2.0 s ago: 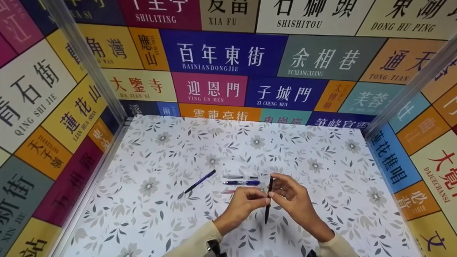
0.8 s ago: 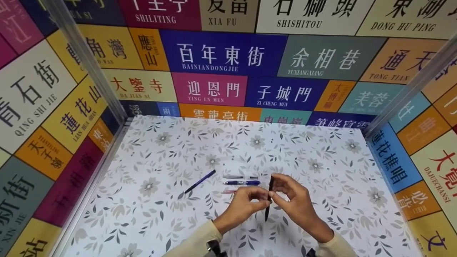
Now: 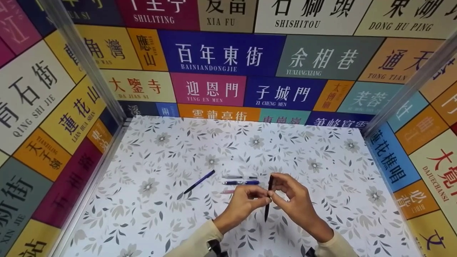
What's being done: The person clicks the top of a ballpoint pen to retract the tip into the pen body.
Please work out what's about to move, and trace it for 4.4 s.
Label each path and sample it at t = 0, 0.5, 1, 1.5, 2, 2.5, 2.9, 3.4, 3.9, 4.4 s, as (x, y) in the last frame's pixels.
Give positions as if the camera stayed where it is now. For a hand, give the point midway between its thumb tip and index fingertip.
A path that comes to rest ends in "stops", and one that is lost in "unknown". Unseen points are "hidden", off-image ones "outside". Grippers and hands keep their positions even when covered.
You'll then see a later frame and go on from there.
black ballpoint pen: (268, 198) (266, 196) (265, 196) (259, 193) (248, 188) (233, 183) (221, 181) (212, 179) (205, 177) (199, 174)
left hand: (275, 195) (273, 194) (271, 193) (265, 190) (253, 186) (239, 181) (229, 177) (220, 175) (212, 174) (207, 173)
right hand: (274, 181) (274, 180) (274, 180) (277, 180) (281, 180) (283, 181) stops

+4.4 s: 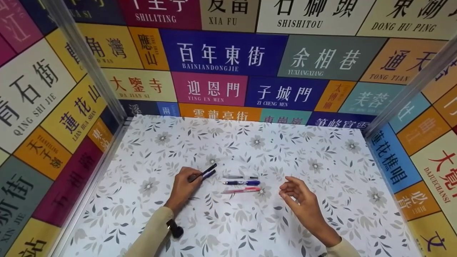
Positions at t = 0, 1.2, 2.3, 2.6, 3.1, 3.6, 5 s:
left hand: (207, 172) (204, 171) (223, 169) (230, 171) (238, 173) (244, 174) (246, 174)
right hand: (287, 183) (287, 184) (286, 189) (287, 189) (288, 190) stops

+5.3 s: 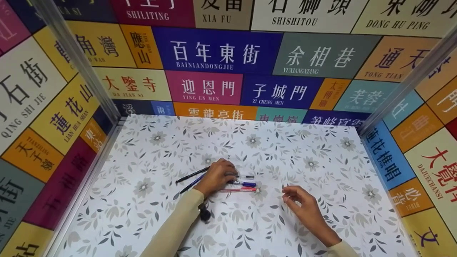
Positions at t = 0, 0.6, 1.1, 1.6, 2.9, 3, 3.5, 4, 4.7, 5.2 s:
clear ballpoint pen: (239, 176) (239, 175) (238, 173) (237, 174) (244, 181) (245, 182) (247, 183) (249, 184) (255, 186) (258, 189)
left hand: (242, 173) (242, 173) (241, 171) (241, 173) (248, 180) (248, 180) (251, 182) (254, 182) (258, 185) (260, 186)
right hand: (287, 191) (286, 191) (286, 190) (288, 191) (282, 190) (281, 190) (281, 189) (279, 187) (279, 184) (277, 181)

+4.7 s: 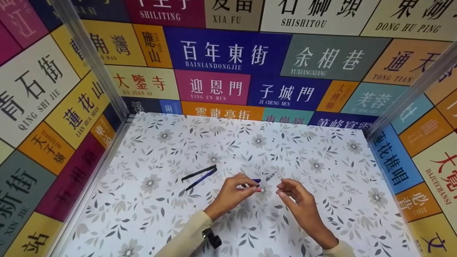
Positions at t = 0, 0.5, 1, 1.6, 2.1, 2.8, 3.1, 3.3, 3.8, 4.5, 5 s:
clear ballpoint pen: (260, 185) (263, 187) (265, 189) stops
left hand: (263, 184) (266, 186) (267, 187) (268, 188) (268, 187) (269, 188) (270, 188) (270, 188) (271, 190) stops
right hand: (284, 183) (282, 181) (280, 180) (278, 179) (277, 179) (276, 178) (275, 178) stops

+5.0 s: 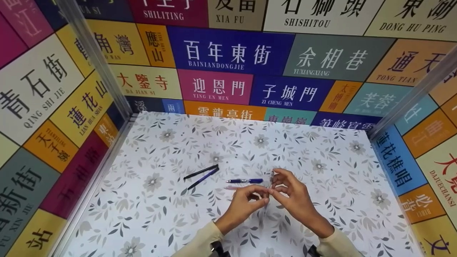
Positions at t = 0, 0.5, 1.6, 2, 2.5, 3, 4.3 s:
clear ballpoint pen: (269, 191) (270, 190) (270, 190) (270, 190) (265, 187) (257, 187) (237, 183)
left hand: (274, 192) (275, 191) (275, 190) (274, 190) (268, 188) (261, 186) (242, 182)
right hand: (274, 177) (275, 177) (274, 177) (276, 176) (277, 176) (281, 176) (286, 186)

